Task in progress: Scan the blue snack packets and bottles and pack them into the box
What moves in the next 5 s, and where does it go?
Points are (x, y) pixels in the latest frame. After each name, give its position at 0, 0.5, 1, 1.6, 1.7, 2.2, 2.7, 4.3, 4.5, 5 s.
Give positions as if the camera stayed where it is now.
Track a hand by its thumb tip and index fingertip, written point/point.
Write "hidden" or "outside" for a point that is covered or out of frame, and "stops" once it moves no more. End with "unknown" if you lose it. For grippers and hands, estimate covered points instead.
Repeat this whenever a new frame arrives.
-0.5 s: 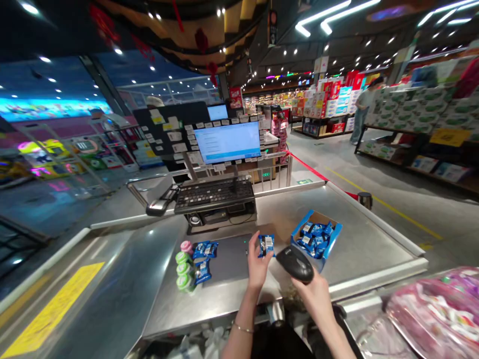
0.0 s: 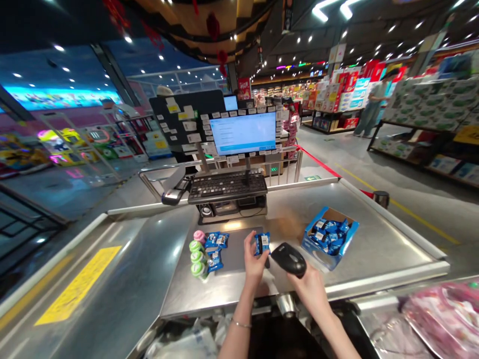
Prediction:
black handheld barcode scanner: (289, 260) (284, 263) (281, 263) (342, 246) (351, 245) (364, 247) (330, 256) (292, 257) (301, 254) (370, 252)
blue snack packet: (262, 243) (245, 250) (223, 258) (224, 253) stops
blue snack packet: hidden hidden hidden hidden hidden (332, 221) (296, 228) (210, 242) stops
left hand: (268, 249)/(254, 234) (248, 254)/(241, 241) (223, 259)/(226, 254) (327, 234)/(334, 226) (338, 227)/(341, 219) (337, 217)/(338, 221) (291, 227)/(292, 228) (203, 243)/(204, 246) (223, 240)/(221, 239) (326, 230)/(329, 220)
right hand: (290, 269)/(289, 262) (282, 272)/(283, 262) (281, 274)/(281, 265) (331, 246)/(334, 260) (340, 246)/(341, 259) (352, 247)/(354, 260) (329, 264)/(328, 255) (292, 266)/(290, 259) (300, 263)/(300, 256) (360, 253)/(361, 255)

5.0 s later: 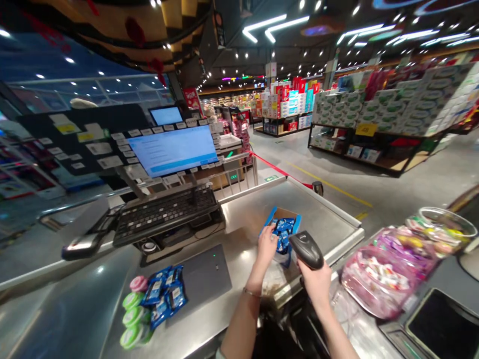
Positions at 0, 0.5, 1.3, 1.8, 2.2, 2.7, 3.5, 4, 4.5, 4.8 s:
black handheld barcode scanner: (307, 250) (315, 245) (277, 260) (246, 278) (246, 278) (242, 282) (286, 254) (306, 245) (301, 249) (269, 266)
blue snack packet: hidden hidden (252, 243) (229, 259) (230, 260) (171, 299) (165, 303) stops
blue snack packet: hidden hidden hidden hidden hidden hidden hidden (275, 227) (271, 233) (242, 246)
left hand: (277, 236)/(278, 225) (279, 226)/(276, 224) (252, 252)/(242, 236) (225, 271)/(217, 255) (228, 270)/(218, 255) (176, 294)/(163, 296) (261, 251)/(264, 241) (281, 247)/(276, 228) (274, 239)/(269, 224) (249, 254)/(237, 238)
right hand: (299, 254)/(302, 254) (308, 250)/(310, 248) (275, 271)/(276, 261) (248, 289)/(249, 279) (249, 288)/(250, 276) (241, 294)/(243, 282) (279, 262)/(283, 254) (300, 252)/(303, 249) (296, 257)/(298, 251) (271, 279)/(269, 266)

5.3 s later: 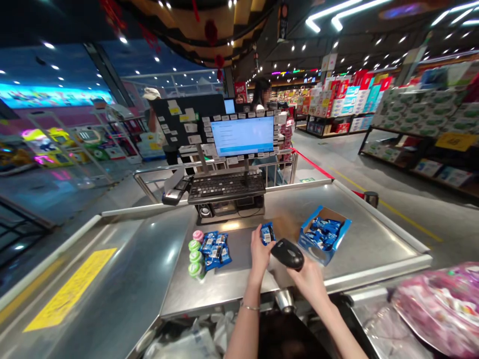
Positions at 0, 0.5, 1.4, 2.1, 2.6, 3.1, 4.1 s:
black handheld barcode scanner: (287, 255) (285, 256) (302, 246) (374, 240) (361, 241) (299, 249) (285, 255)
blue snack packet: (266, 233) (251, 237) (208, 249) (208, 249) (208, 249) (208, 249) hidden
blue snack packet: hidden hidden hidden hidden (318, 224) (277, 233) (217, 239)
left hand: (273, 242)/(263, 224) (254, 241)/(244, 228) (265, 238)/(262, 226) (329, 239)/(338, 230) (324, 227)/(315, 216) (274, 232)/(272, 226) (224, 236)/(211, 231)
right hand: (292, 264)/(290, 255) (286, 264)/(286, 253) (300, 255)/(302, 247) (363, 241)/(365, 247) (353, 243)/(354, 246) (302, 258)/(299, 249) (285, 265)/(285, 259)

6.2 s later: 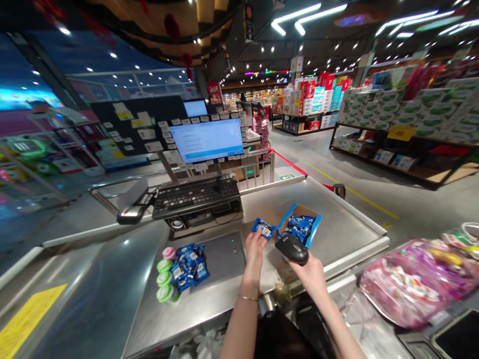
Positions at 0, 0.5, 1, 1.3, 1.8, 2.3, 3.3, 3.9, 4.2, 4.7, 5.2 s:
black handheld barcode scanner: (292, 249) (269, 258) (264, 261) (257, 266) (275, 253) (330, 242) (330, 242) (269, 262) (261, 266) (264, 266) (255, 272)
blue snack packet: (263, 229) (246, 239) (234, 246) (215, 270) (214, 277) stops
blue snack packet: hidden hidden hidden hidden hidden hidden (291, 222) (243, 243) (238, 248) (241, 247) (203, 262)
left hand: (262, 229)/(261, 230) (243, 240)/(243, 240) (228, 245)/(227, 244) (212, 269)/(211, 266) (244, 254)/(247, 246) (298, 239)/(303, 234) (293, 219)/(288, 215) (234, 245)/(232, 239) (229, 249)/(227, 243) (233, 249)/(230, 243) (200, 261)/(199, 262)
right hand: (291, 258)/(292, 254) (271, 268)/(270, 261) (262, 272)/(264, 264) (257, 277)/(258, 270) (272, 264)/(275, 256) (320, 244)/(323, 250) (321, 246)/(324, 247) (270, 272)/(269, 265) (262, 276)/(262, 267) (264, 275)/(265, 264) (255, 283)/(255, 276)

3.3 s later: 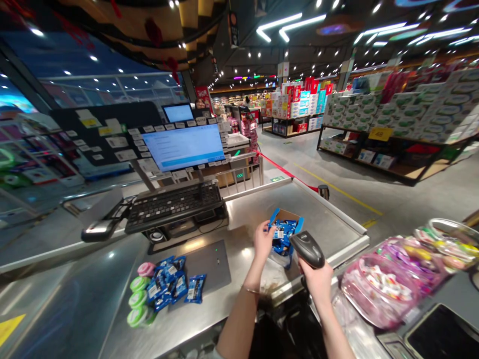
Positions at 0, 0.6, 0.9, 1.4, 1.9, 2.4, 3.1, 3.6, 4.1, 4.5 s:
black handheld barcode scanner: (308, 249) (246, 275) (239, 280) (242, 279) (232, 287) (255, 267) (312, 249) (315, 252) (277, 265) (254, 278)
blue snack packet: (274, 228) (223, 255) (218, 261) (221, 260) (182, 278) (186, 286) stops
blue snack packet: hidden hidden hidden hidden hidden hidden hidden (280, 229) (250, 249) (226, 266)
left hand: (274, 226)/(270, 221) (211, 259)/(211, 251) (206, 263)/(206, 256) (211, 263)/(210, 256) (177, 277)/(177, 278) (207, 266)/(209, 266) (283, 241)/(282, 235) (280, 232)/(279, 230) (239, 243)/(249, 242) (212, 249)/(229, 238)
right hand: (298, 254)/(303, 255) (247, 287)/(247, 278) (240, 291)/(240, 281) (241, 290)/(244, 277) (232, 300)/(234, 291) (249, 277)/(253, 268) (303, 253)/(308, 256) (307, 255)/(310, 254) (273, 276)/(273, 265) (253, 290)/(252, 279)

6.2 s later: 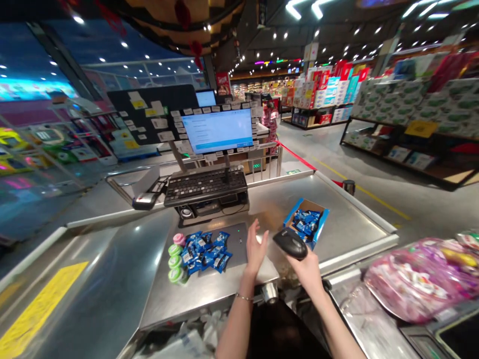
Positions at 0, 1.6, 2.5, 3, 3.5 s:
black handheld barcode scanner: (290, 243) (285, 247) (274, 250) (268, 256) (251, 253)
blue snack packet: hidden hidden (253, 231) (210, 245) (230, 240)
right hand: (288, 253)/(289, 244) (285, 256)/(284, 245) (273, 259)/(273, 249) (268, 265)/(268, 260) (255, 262)/(255, 255)

